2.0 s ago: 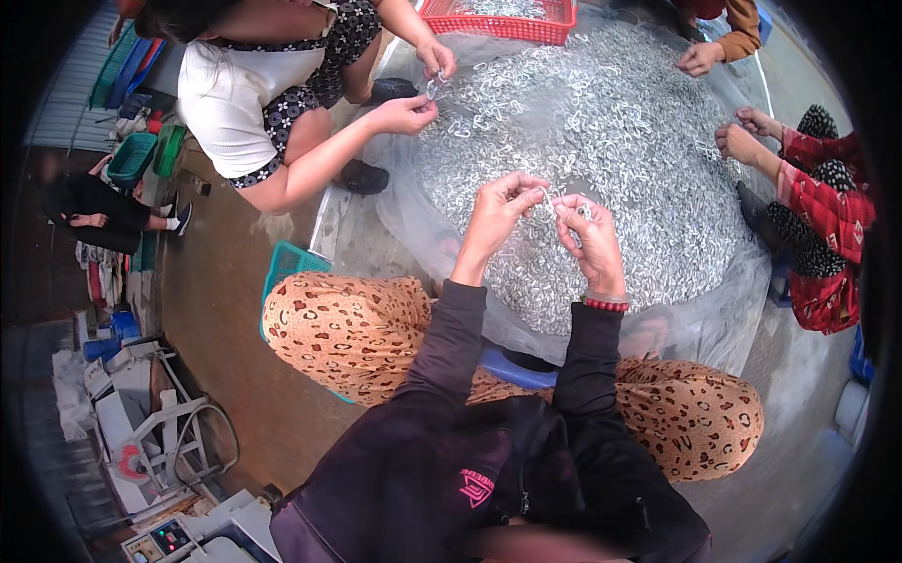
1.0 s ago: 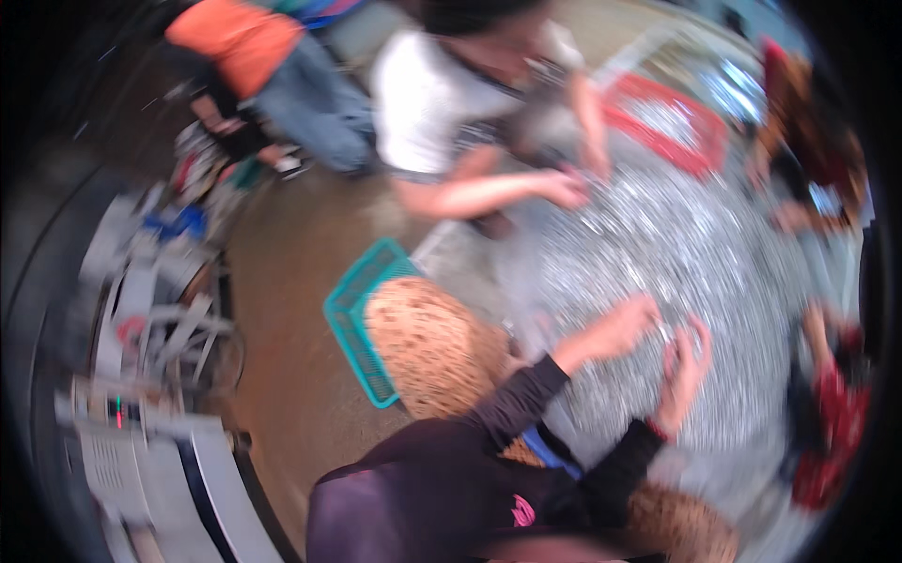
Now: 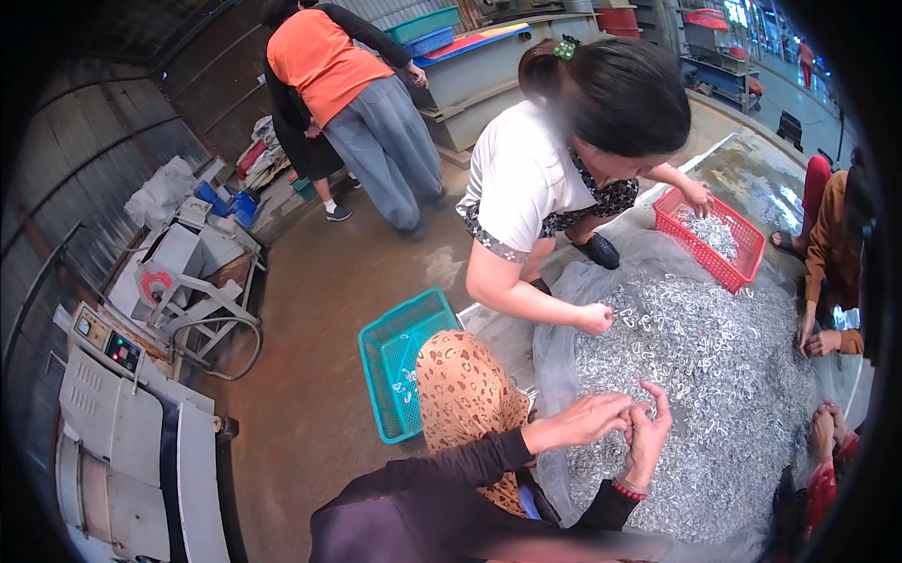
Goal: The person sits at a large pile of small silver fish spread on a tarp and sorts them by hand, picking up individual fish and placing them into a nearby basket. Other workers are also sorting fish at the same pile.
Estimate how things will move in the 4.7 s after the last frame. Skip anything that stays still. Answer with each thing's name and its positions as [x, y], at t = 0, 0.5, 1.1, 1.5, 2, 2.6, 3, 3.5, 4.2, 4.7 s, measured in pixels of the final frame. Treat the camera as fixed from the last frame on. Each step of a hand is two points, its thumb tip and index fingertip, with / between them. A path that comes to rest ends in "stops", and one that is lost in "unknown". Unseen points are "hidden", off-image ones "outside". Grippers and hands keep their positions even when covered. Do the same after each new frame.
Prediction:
bunch of small silver hooks: [640, 414] [642, 406] [681, 429] [680, 440] [674, 426] [661, 415] [662, 433] [660, 424] [693, 436] [680, 429]
left hand: [625, 425]/[631, 412] [621, 400]/[623, 393] [647, 416]/[639, 427] [650, 402]/[642, 414] [646, 396]/[633, 412] [639, 388]/[633, 401] [643, 419]/[639, 438] [640, 400]/[623, 417] [656, 419]/[650, 427] [665, 421]/[662, 435]
right hand: [633, 405]/[644, 383] [641, 394]/[641, 389] [670, 416]/[670, 414] [668, 417]/[669, 414] [664, 409]/[665, 406] [658, 407]/[657, 405] [661, 423]/[661, 424] [651, 419]/[651, 419] [704, 424]/[702, 424] [702, 413]/[690, 416]

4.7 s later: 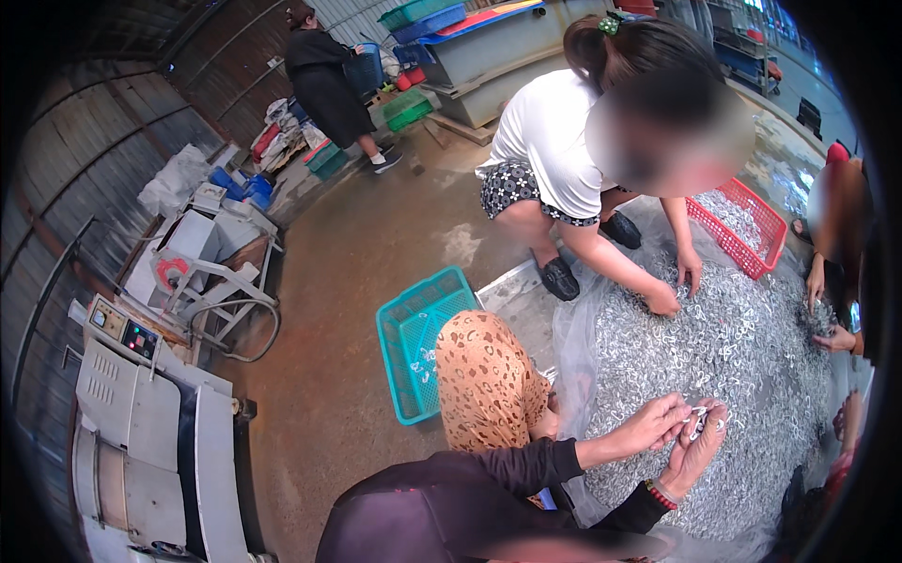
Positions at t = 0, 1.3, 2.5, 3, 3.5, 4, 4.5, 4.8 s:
bunch of small silver hooks: [700, 421] [712, 423] hidden [698, 415] [689, 422] [684, 423] [677, 418] [685, 409]
left hand: [687, 412]/[683, 426] [678, 404]/[672, 414] [669, 401]/[669, 413] [678, 401]/[673, 415] [676, 419]/[665, 432] [672, 427]/[655, 432] [666, 419]/[656, 427] [679, 391]/[675, 408]
right hand: [723, 406]/[711, 407] [709, 405]/[707, 403] [706, 396]/[702, 393] [711, 398]/[704, 395] [711, 404]/[700, 402] [710, 409]/[695, 409] [697, 402]/[692, 402] [699, 395]/[687, 400]

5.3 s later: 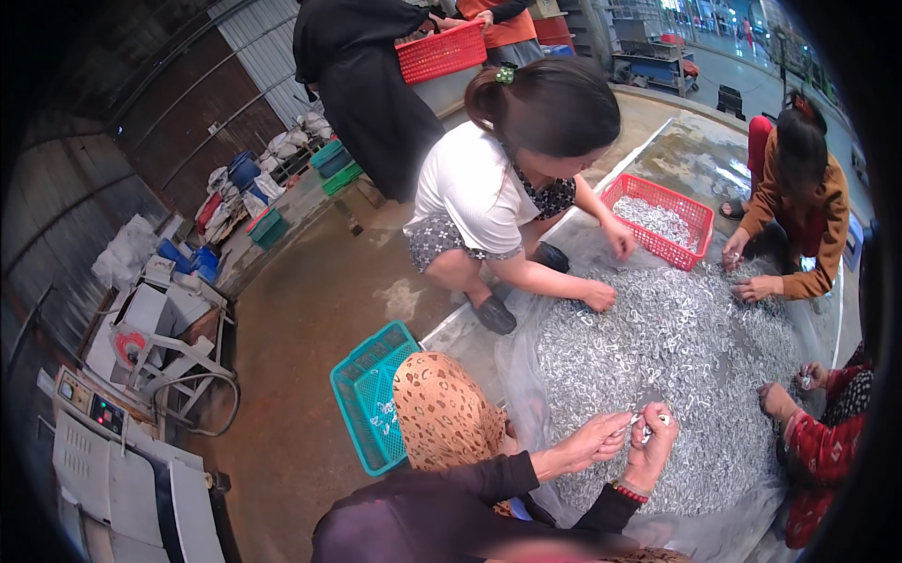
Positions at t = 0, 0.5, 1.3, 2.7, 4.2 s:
bunch of small silver hooks: [647, 424] [626, 414] [601, 403] [627, 408] [613, 408]
left hand: [627, 413]/[619, 435] [600, 415]/[597, 424] [583, 387]/[576, 408] [598, 404]/[587, 410] [597, 395]/[587, 411]
right hand: [653, 404]/[649, 413] [625, 403]/[624, 399] [600, 388]/[594, 395] [623, 390]/[615, 403] [615, 403]/[609, 404]

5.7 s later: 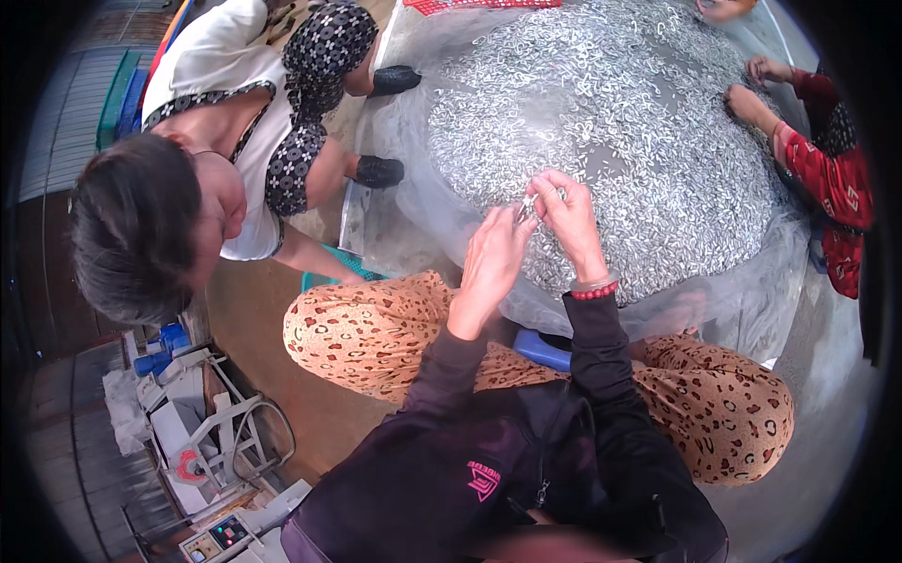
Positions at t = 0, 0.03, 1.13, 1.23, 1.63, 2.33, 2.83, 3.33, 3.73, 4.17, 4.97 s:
bunch of small silver hooks: [531, 205] [531, 202] [565, 220] [562, 220] [586, 204] [624, 222] [650, 203] [677, 215] [690, 236] [665, 178] [277, 350]
left hand: [526, 217]/[516, 203] [529, 217]/[520, 203] [517, 197]/[517, 202] [496, 181]/[495, 188] [559, 197]/[555, 189] [530, 201]/[525, 203] [572, 206]/[565, 201] [565, 176]/[546, 176] [600, 178]/[592, 164] [586, 167]/[604, 162] [256, 346]/[259, 333]
right hand: [533, 182]/[528, 195] [539, 179]/[532, 193] [562, 199]/[550, 202] [560, 198]/[548, 203] [601, 176]/[591, 183] [638, 200]/[629, 190] [676, 192]/[663, 166] [692, 200]/[683, 181] [702, 203]/[696, 181] [667, 155]/[630, 127] outside

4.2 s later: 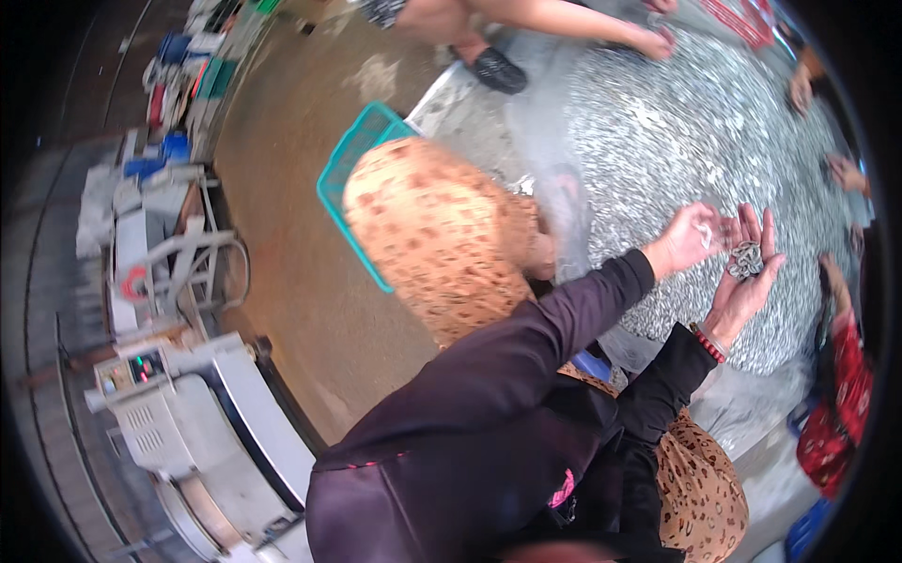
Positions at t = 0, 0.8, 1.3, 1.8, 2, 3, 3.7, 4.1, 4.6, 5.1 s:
bunch of small silver hooks: [744, 259] [289, 197] [425, 185] stops
tangle of small silver hooks: hidden hidden hidden hidden hidden [659, 192] [659, 191] [674, 196] [681, 190] [659, 207]
left hand: [705, 206]/[721, 213] [273, 182]/[285, 170] [613, 131]/[622, 97] [647, 152]/[657, 117] [674, 198]/[688, 168] [651, 180]/[664, 179] [651, 168]/[657, 157] [676, 189]/[672, 200] [675, 179]/[671, 187] [659, 203]/[650, 205]

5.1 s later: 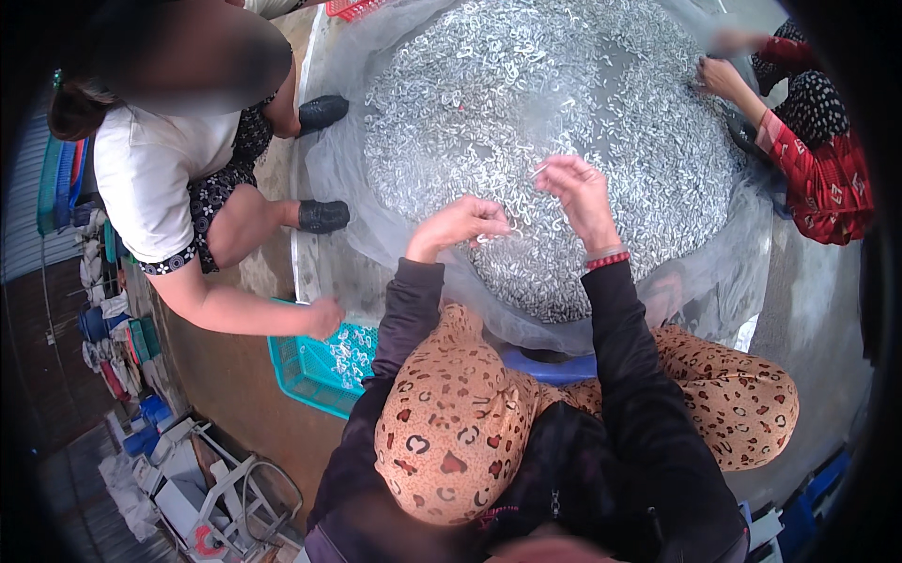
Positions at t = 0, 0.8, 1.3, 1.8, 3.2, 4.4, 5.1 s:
tangle of small silver hooks: [510, 228] [501, 196] [522, 180] [502, 182] [519, 186] [544, 177] [518, 195]
left hand: [507, 226]/[502, 233] [496, 196]/[492, 185] [509, 187]/[502, 197] [485, 180]/[474, 195] [472, 180]/[491, 165] [494, 190]/[496, 178] [505, 198]/[504, 195]
right hand: [552, 171]/[546, 162] [512, 194]/[518, 190] [542, 158]/[546, 170] [522, 179]/[519, 175] [525, 171]/[514, 194] [544, 160]/[530, 166] [529, 190]/[525, 177]

